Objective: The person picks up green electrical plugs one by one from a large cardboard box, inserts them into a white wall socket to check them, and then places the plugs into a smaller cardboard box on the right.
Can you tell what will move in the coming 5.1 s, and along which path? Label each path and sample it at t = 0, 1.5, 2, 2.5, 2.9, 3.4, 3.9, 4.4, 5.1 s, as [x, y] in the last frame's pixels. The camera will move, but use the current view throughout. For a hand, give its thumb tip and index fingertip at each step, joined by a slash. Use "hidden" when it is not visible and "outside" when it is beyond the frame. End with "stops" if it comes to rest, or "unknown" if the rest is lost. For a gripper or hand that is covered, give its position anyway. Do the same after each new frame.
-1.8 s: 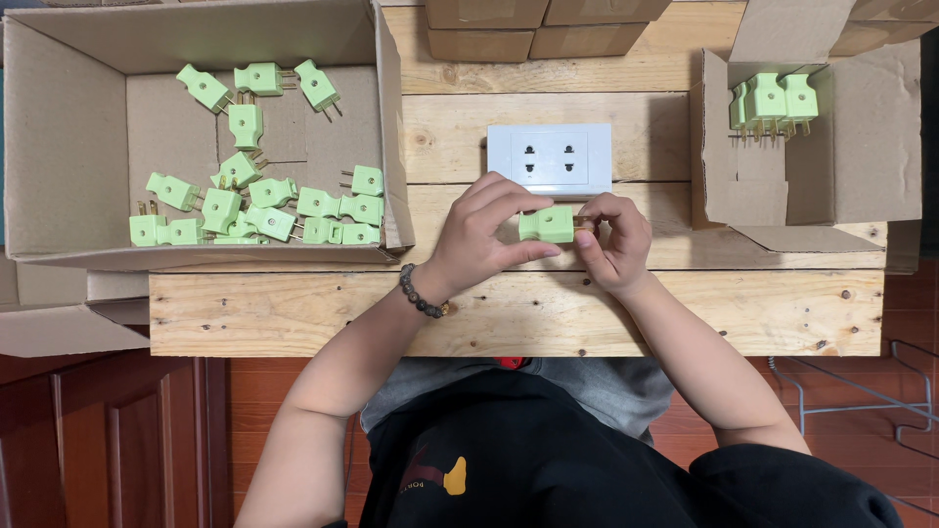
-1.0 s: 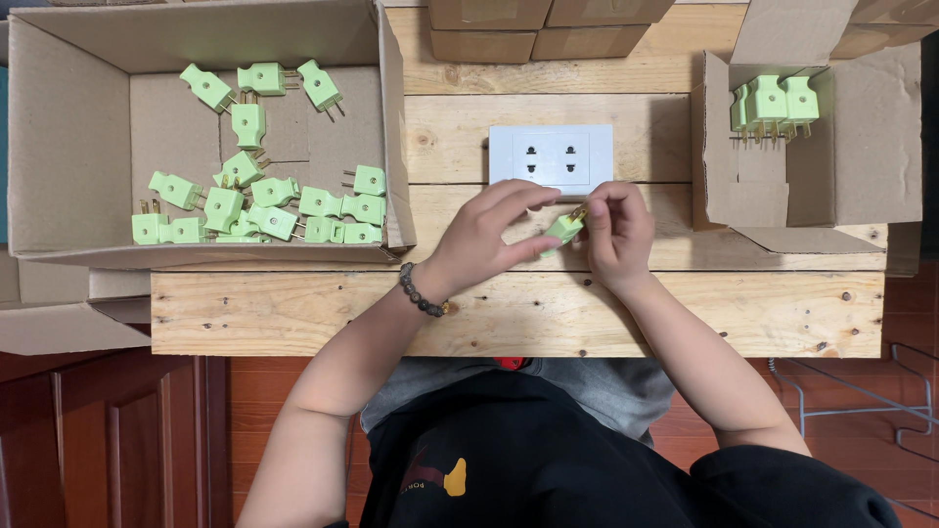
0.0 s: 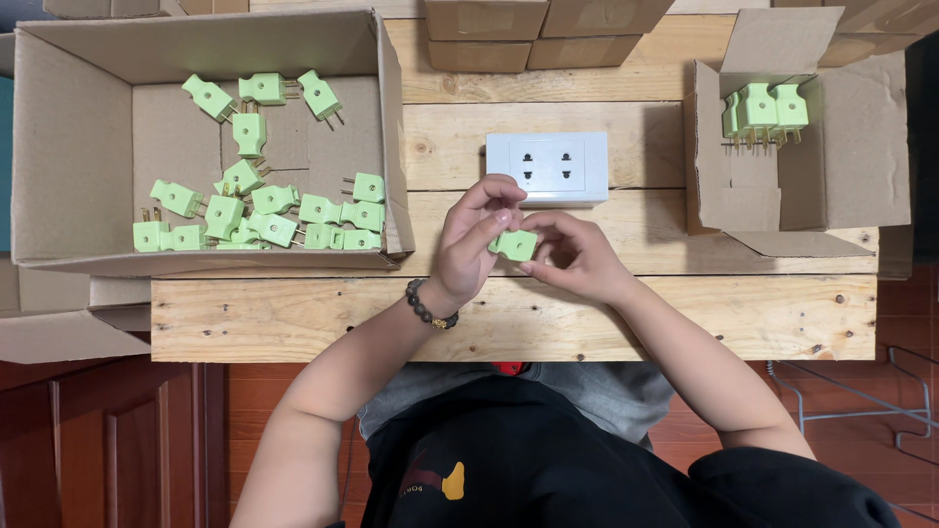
light green two-pin plug: [515, 245] [564, 201] [557, 212] [561, 223] [531, 227] [538, 196] [546, 166] [553, 136] hidden
left hand: [504, 212]/[522, 195] [548, 240]/[542, 191] [547, 231]/[549, 193] [558, 243]/[562, 197] [524, 250]/[515, 219] [525, 146]/[520, 150] [519, 152]/[521, 159] [545, 155]/[562, 126] [572, 144]/[582, 143]
right hand: [523, 265]/[520, 227] [574, 223]/[589, 180] [563, 223]/[579, 195] [584, 235]/[570, 182] [539, 256]/[552, 199] [549, 202]/[591, 135] [542, 201]/[575, 124] stops

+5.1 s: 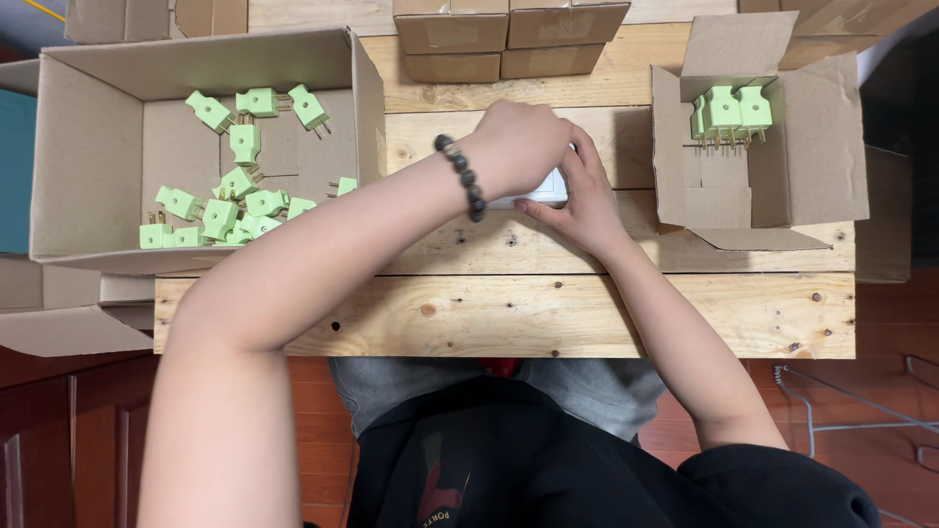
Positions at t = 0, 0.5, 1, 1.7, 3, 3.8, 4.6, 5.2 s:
light green two-pin plug: hidden hidden [551, 148] [531, 191] [690, 154] [688, 148] [680, 121] [680, 121]
left hand: [540, 152]/[551, 151] [549, 159]/[550, 166] [568, 173]/[545, 137] [517, 203]/[513, 164] [521, 211]/[530, 204] [524, 212]/[535, 204] [523, 215]/[534, 209] [481, 308]/[477, 261]
right hand: [512, 203]/[540, 140] [518, 206]/[543, 145] [513, 206]/[542, 140] [529, 214]/[543, 180] [693, 172]/[710, 170] [693, 166]/[700, 150] [695, 121]/[698, 78] [468, 291]/[459, 230]

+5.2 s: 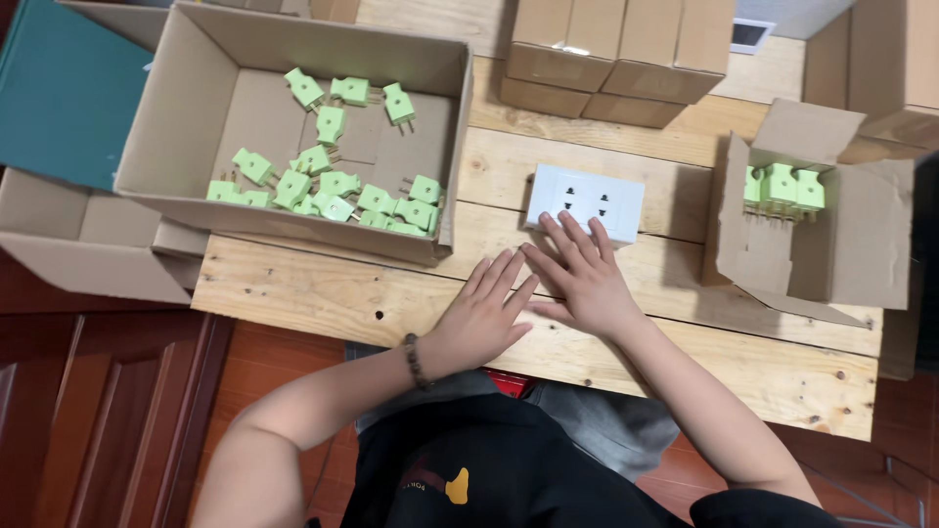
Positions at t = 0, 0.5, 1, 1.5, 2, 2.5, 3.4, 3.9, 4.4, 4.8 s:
light green two-pin plug: [330, 123] [330, 123] [303, 58] [607, 246] [592, 245] [587, 253] [579, 267] [594, 254] stops
left hand: [528, 324]/[535, 279] [333, 74]/[311, 101] [308, 79]/[268, 121] [588, 253]/[602, 227] [572, 254]/[584, 224] [567, 248]/[589, 222] [569, 261]/[589, 239] [571, 258]/[585, 226] stops
right hand: [521, 305]/[524, 246] [529, 289]/[528, 252] [532, 290]/[528, 257] [593, 262]/[628, 225] [596, 259]/[613, 229] [592, 272]/[608, 245] [578, 284]/[589, 258] [591, 274]/[618, 244] [593, 266]/[605, 250] [591, 268]/[613, 234]

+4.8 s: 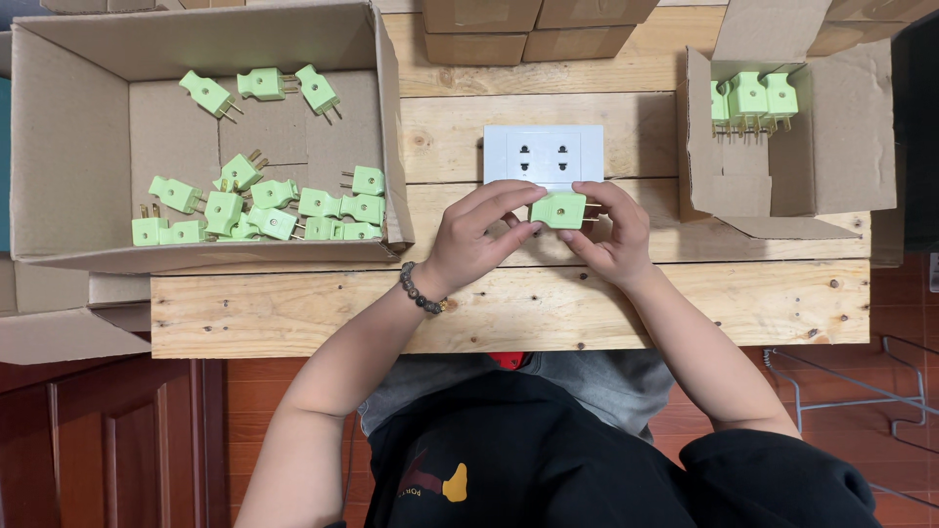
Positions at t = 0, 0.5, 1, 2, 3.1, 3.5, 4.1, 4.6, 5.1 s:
light green two-pin plug: [559, 210] [559, 220] [545, 206] [551, 212] [562, 220] [555, 221] [558, 224] [547, 225] [550, 215]
left hand: [536, 221]/[543, 190] [549, 236]/[558, 207] [540, 221]/[540, 182] [543, 227]/[544, 187] [551, 244]/[551, 201] [542, 229]/[552, 198] [545, 234]/[557, 201] [531, 220]/[534, 217] [541, 224]/[546, 198]
right hand: [562, 226]/[578, 185] [545, 228]/[552, 187] [568, 230]/[576, 187] [568, 220]/[575, 190] [571, 234]/[588, 204] [562, 237]/[573, 215] [561, 243]/[567, 215] [563, 229]/[565, 212] [568, 224]/[568, 203]

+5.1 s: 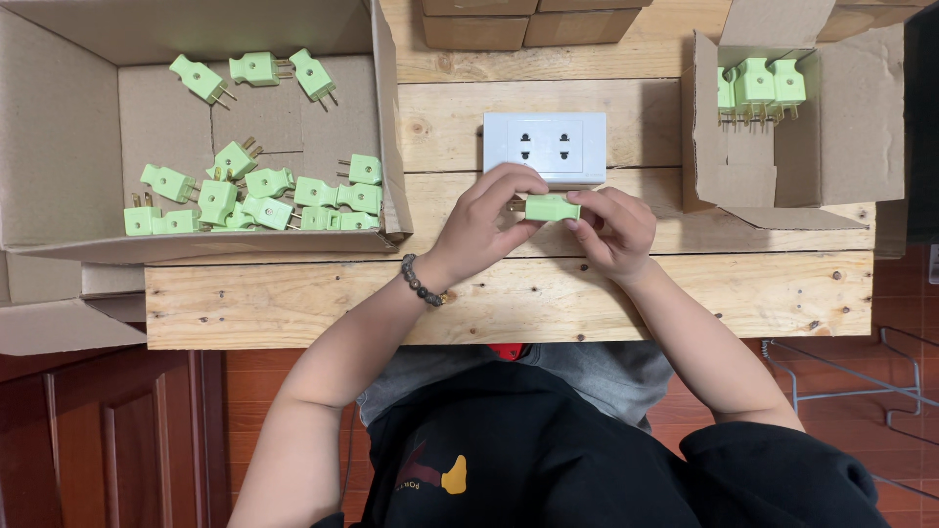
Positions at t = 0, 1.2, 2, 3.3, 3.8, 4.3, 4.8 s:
left hand: [543, 215]/[547, 189] [548, 228]/[551, 208] [545, 224]/[551, 187] [550, 224]/[554, 182] [542, 208]/[546, 214] [543, 218]/[553, 191] [539, 213]/[546, 168]
right hand: [569, 215]/[570, 195] [564, 221]/[546, 198] [603, 205]/[584, 215] [592, 202]/[576, 233] [591, 194]/[573, 230] [578, 212]/[569, 227] [570, 215]/[564, 199]

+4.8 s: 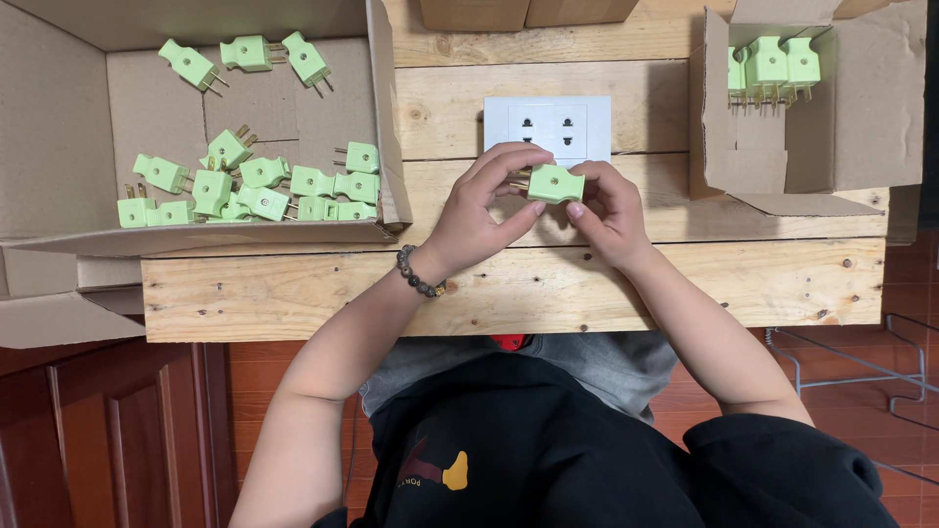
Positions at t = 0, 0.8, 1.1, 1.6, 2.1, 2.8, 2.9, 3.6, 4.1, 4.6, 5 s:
light green two-pin plug: [555, 183] [548, 196] [526, 188] [517, 140] [520, 118] [525, 91] [540, 94] hidden hidden [619, 132] [581, 202]
left hand: [540, 201]/[546, 153] [554, 218]/[549, 178] [550, 214]/[529, 168] [542, 176]/[514, 131] [539, 137]/[535, 121] [529, 107]/[548, 90] [554, 101]/[566, 90] [572, 131]/[581, 110] [571, 146]/[581, 104] [652, 161]/[627, 104] [597, 225]/[599, 160]
right hand: [571, 203]/[565, 186] [569, 190]/[549, 193] [557, 204]/[547, 201] [549, 171]/[592, 97] [551, 169]/[591, 84] [565, 162]/[583, 92] [564, 162]/[582, 91] [556, 163]/[577, 105] [559, 160]/[590, 83] [567, 164]/[618, 78] [581, 227]/[598, 186]

